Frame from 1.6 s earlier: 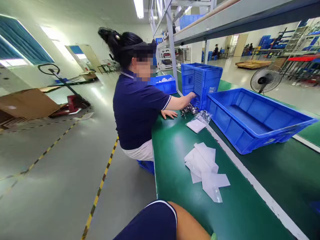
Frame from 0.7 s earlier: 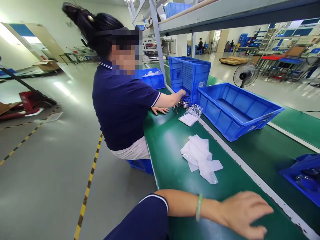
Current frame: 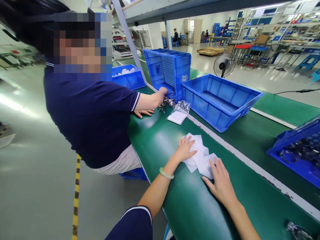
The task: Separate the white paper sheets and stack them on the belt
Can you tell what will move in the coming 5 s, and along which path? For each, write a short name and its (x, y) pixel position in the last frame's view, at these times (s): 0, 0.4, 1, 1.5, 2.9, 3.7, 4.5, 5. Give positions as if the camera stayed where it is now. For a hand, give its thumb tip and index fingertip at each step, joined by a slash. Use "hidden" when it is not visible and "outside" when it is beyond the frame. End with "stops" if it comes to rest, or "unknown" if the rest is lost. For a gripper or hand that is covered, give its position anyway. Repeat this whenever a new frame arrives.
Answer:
loose pile of white paper sheets: (199, 156) (203, 156) (204, 151) (209, 152) (204, 151) stops
left hand: (196, 152)/(195, 142) (198, 173)/(198, 148) (191, 149)/(194, 149) (206, 159)/(203, 143) (183, 123)/(170, 113) (182, 125)/(172, 113) (181, 126)/(174, 113) (182, 127)/(175, 113)
right hand: (205, 177)/(210, 162) (217, 166)/(218, 161) (215, 166)/(217, 157) (215, 163)/(217, 157) (220, 146)/(223, 140) (189, 108)/(189, 108) (189, 115)/(188, 117) (188, 117)/(186, 119)

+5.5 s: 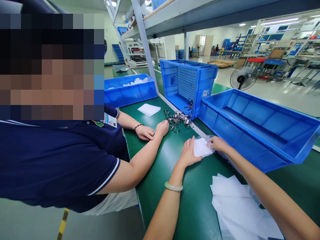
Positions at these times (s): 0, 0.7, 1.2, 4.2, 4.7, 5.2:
loose pile of white paper sheets: (239, 209) (239, 209) (239, 209) (245, 212) (232, 186) (234, 191)
white sheet bundle in clear sleeve: (202, 147) (203, 146) (210, 141) outside stops
left hand: (202, 158)/(194, 137) (202, 160)/(194, 138) (202, 158)/(195, 139) (235, 206)/(227, 183) (233, 212)/(224, 184) (225, 193)/(216, 173)

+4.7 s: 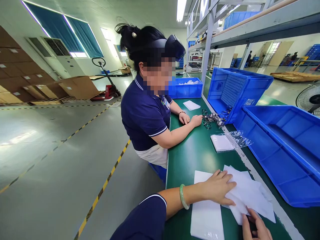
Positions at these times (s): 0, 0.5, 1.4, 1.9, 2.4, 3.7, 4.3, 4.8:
loose pile of white paper sheets: (245, 193) (246, 197) (248, 200) stops
white paper sheet: hidden hidden hidden hidden hidden (299, 206) hidden (231, 217)
left hand: (237, 208)/(237, 185) (234, 189)/(232, 171) unknown

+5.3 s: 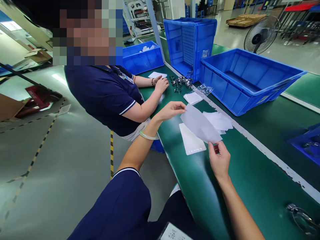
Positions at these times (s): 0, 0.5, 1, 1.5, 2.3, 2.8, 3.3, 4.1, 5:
white paper sheet: (200, 124) (185, 140) (188, 138) (192, 137) (192, 141) (192, 141) (192, 141) hidden hidden
small bunch of white paper sheets: hidden hidden hidden hidden (223, 112) (239, 141) (251, 164) (193, 138) (191, 138)
left hand: (186, 112)/(186, 111) (178, 121)/(180, 119) (177, 131)/(177, 132) (191, 122)/(193, 117) (215, 110)/(212, 111) (225, 127)/(221, 125) (224, 138)/(224, 137) (184, 125)/(187, 118) (213, 134)/(214, 121)
right hand: (209, 145)/(208, 144) (200, 153)/(196, 150) (201, 153)/(198, 151) (205, 147)/(202, 144) (228, 135)/(226, 133) (242, 147)/(233, 142) (251, 167)/(240, 170) (184, 159)/(188, 150) (199, 168)/(198, 161)

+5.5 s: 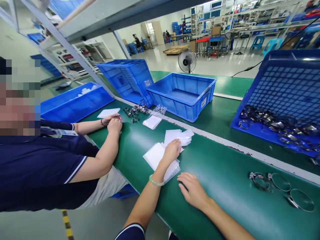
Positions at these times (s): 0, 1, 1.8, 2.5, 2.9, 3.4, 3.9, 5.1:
loose pile of white paper sheets: (178, 138) (183, 141) (189, 137) (193, 131) stops
white paper sheet: hidden hidden hidden hidden hidden (195, 147) (199, 148) (163, 160)
left hand: (181, 147)/(182, 143) (169, 140)/(166, 139) (174, 139)/(171, 135) (178, 139)/(176, 133) (172, 137)/(171, 131) (197, 164)/(203, 156) (190, 151)/(190, 148) (155, 170)/(157, 162)
right hand: (181, 186)/(177, 182) (182, 184)/(178, 182) (184, 153)/(182, 149) (188, 151)/(186, 148) (187, 151)/(186, 149) (200, 146)/(198, 145) (199, 146)/(198, 143) (169, 177)/(164, 170)

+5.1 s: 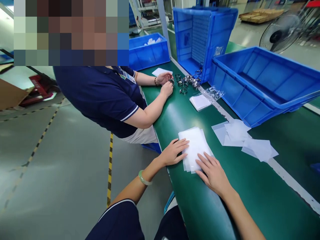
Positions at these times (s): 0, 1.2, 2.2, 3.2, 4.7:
white paper sheet: (223, 134) (238, 134) (202, 139) (198, 108) (214, 143)
left hand: (185, 155)/(190, 148) (222, 130)/(213, 126) (191, 110)/(195, 113) (184, 99)/(187, 101) (208, 133)/(209, 132)
right hand: (198, 171)/(195, 160) (228, 166)/(223, 159) (222, 175)/(216, 171) (223, 172)/(218, 168) (222, 172)/(218, 168)

